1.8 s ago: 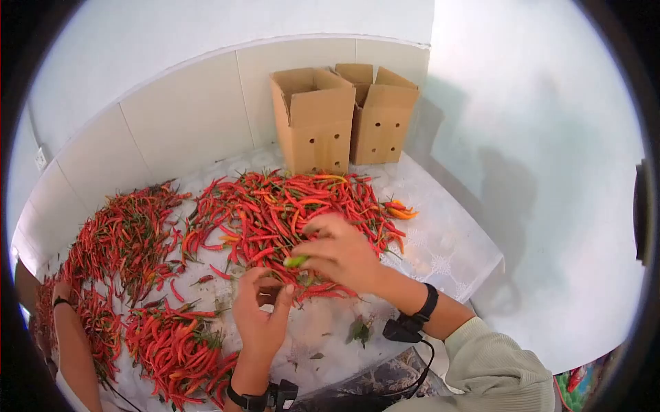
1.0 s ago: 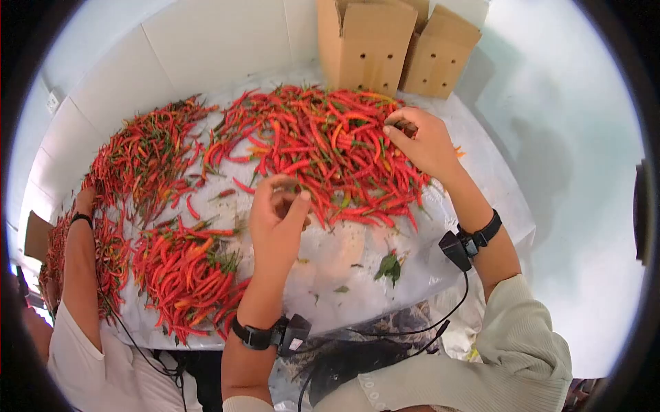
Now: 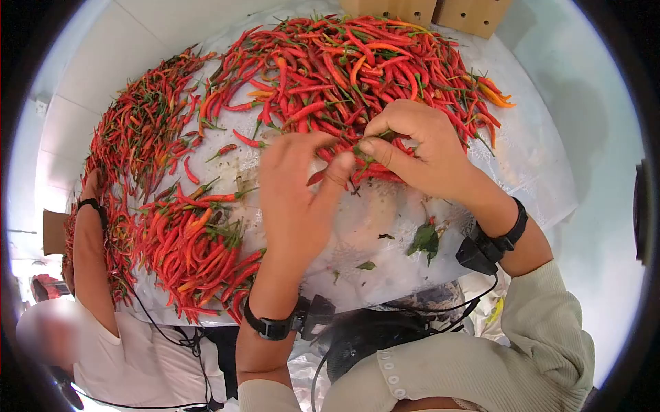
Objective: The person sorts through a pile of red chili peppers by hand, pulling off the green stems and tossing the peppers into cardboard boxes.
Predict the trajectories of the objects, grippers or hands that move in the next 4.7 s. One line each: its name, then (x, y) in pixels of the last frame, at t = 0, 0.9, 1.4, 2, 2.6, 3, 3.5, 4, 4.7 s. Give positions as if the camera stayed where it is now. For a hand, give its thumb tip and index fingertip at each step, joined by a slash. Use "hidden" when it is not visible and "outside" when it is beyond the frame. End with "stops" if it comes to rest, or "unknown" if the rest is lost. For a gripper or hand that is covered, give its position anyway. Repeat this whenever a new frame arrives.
bunch of red chili peppers: (322, 173) (290, 142) (293, 143) (313, 174) (308, 157) (304, 154) (302, 173) (298, 172) (307, 160)
blemished red chili pepper: hidden hidden hidden hidden (378, 137) (376, 95) hidden hidden hidden
left hand: (337, 155)/(324, 139) (295, 140)/(310, 150) (299, 141)/(312, 150) (308, 141)/(330, 151) (319, 152)/(322, 143) (307, 148)/(312, 145) (299, 145)/(308, 149) (297, 148)/(309, 151) (310, 145)/(322, 143)
right hand: (368, 149)/(372, 140) (395, 131)/(396, 118) (402, 127)/(397, 115) (394, 127)/(394, 109) (384, 143)/(385, 131) (399, 110)/(404, 103) unknown

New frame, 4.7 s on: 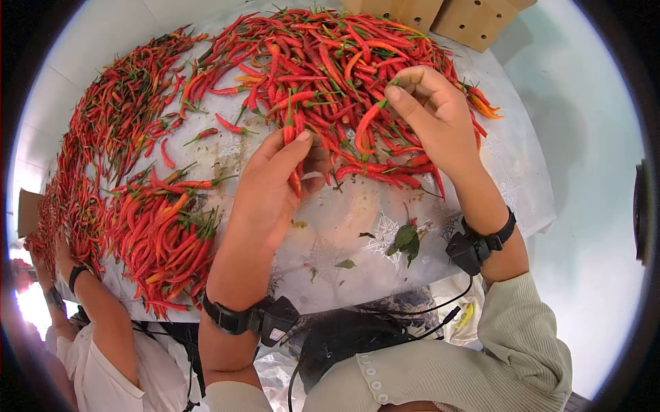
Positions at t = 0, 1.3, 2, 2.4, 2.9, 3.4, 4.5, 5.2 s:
bunch of red chili peppers: (295, 149) (313, 162) (293, 164) (296, 166) (316, 165) (293, 163) (299, 168) (306, 178)
left hand: (300, 133)/(311, 133) (324, 149)/(333, 141) (295, 136)/(304, 134) (296, 141)/(313, 140) (336, 160)/(331, 144) (302, 141)/(302, 133) (307, 144)/(320, 140) (319, 148)/(331, 143)
right hand: (389, 92)/(391, 89) (365, 128)/(361, 124) (367, 156)/(369, 136) (357, 163)/(354, 145) (364, 154)/(371, 133) (365, 161)/(368, 144) (404, 182)/(400, 165) (367, 172)/(364, 159)

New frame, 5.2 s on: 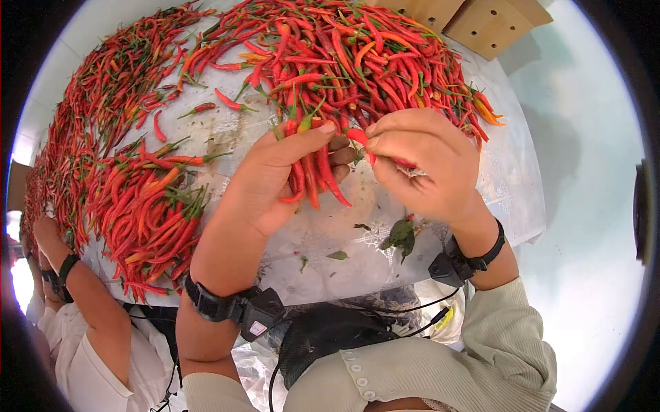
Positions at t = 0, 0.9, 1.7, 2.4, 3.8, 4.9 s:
red chili pepper with blackened end: hidden (406, 162) (365, 120) hidden hidden hidden
left hand: (326, 130)/(337, 126) (331, 135)/(331, 119) (331, 132)/(331, 122) (324, 134)/(325, 117) (328, 136)/(327, 127) (330, 138)/(333, 128)
right hand: (375, 159)/(376, 144) (410, 172)/(404, 154) (392, 136)/(400, 120) unknown

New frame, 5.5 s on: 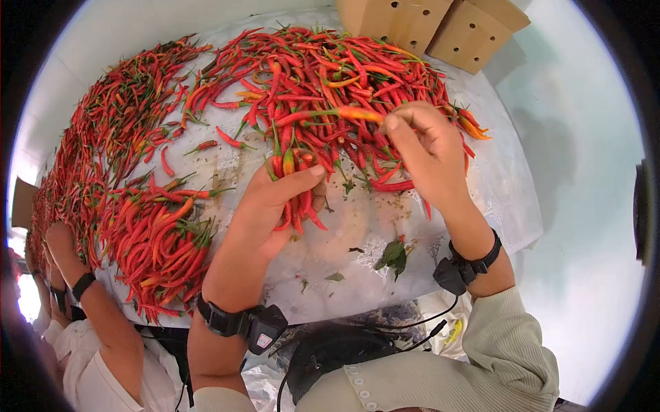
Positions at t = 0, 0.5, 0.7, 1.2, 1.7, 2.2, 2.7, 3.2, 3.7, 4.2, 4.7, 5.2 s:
left hand: (319, 168)/(315, 160) (321, 165)/(320, 153) (303, 158)/(307, 152) (311, 167)/(315, 167) (317, 165)/(322, 156) (328, 179)/(318, 151) (324, 175)/(314, 155) (329, 177)/(324, 155) (292, 156)/(298, 151) (300, 167)/(306, 162) stops
right hand: (387, 124)/(392, 126) (340, 195)/(348, 184) (388, 173)/(390, 163) (376, 172)/(373, 156) (358, 188)/(356, 171) (395, 186)/(387, 168) (373, 187)/(367, 171) (342, 175)/(337, 165) (371, 148)/(373, 133) (367, 192)/(363, 172) (387, 163)/(377, 152) (377, 184)/(366, 175)

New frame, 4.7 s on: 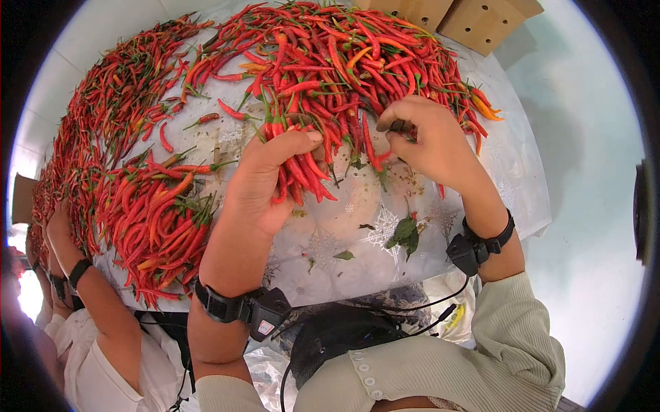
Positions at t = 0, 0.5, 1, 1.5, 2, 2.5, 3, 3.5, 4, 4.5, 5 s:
bunch of red chili peppers: (298, 163) (298, 163) (305, 162) (325, 165) (300, 158) (303, 163) (296, 158) (290, 154) (321, 167) (319, 170) (149, 118)
left hand: (310, 134)/(316, 129) (312, 136)/(318, 129) (320, 133)/(323, 119) (343, 143)/(342, 123) (318, 131)/(319, 125) (322, 133)/(325, 126) (310, 133)/(313, 121) (301, 126)/(310, 115) (332, 143)/(332, 136) (335, 153)/(335, 141) (168, 144)/(142, 97)
right hand: (400, 136)/(390, 124) (390, 158)/(379, 147) (383, 126)/(374, 103) (358, 140)/(352, 125) (388, 119)/(380, 105) (374, 134)/(370, 120) (369, 140)/(360, 128) (384, 108)/(378, 102) (352, 132)/(352, 127) (356, 143)/(358, 131) (373, 163)/(368, 151)

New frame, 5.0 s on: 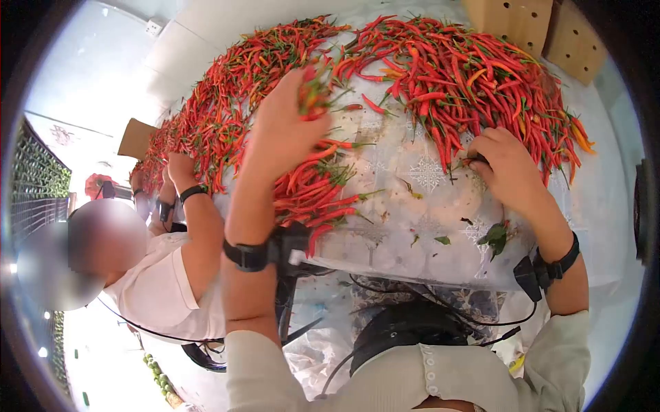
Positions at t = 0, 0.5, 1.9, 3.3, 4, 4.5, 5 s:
bunch of red chili peppers: (312, 95) (301, 147) (320, 139) stops
small orange-red chili pepper: hidden hidden (365, 104) (417, 126) (431, 143) (406, 140) (410, 143)
red chili pepper with green stem: hidden hidden hidden (460, 108) (457, 118) (412, 150) (415, 152)
left hand: (330, 115)/(310, 79) (285, 164)/(295, 130) (382, 105)/(381, 105) (446, 133)/(443, 112) (436, 116)/(446, 119) (411, 116)/(416, 113) (422, 113)/(423, 117)
right hand: (480, 167)/(477, 156) (479, 166)/(479, 154) (418, 122)/(407, 86) (485, 116)/(476, 106) (463, 142)/(468, 131) (480, 128)/(479, 114) (481, 117)/(491, 113)

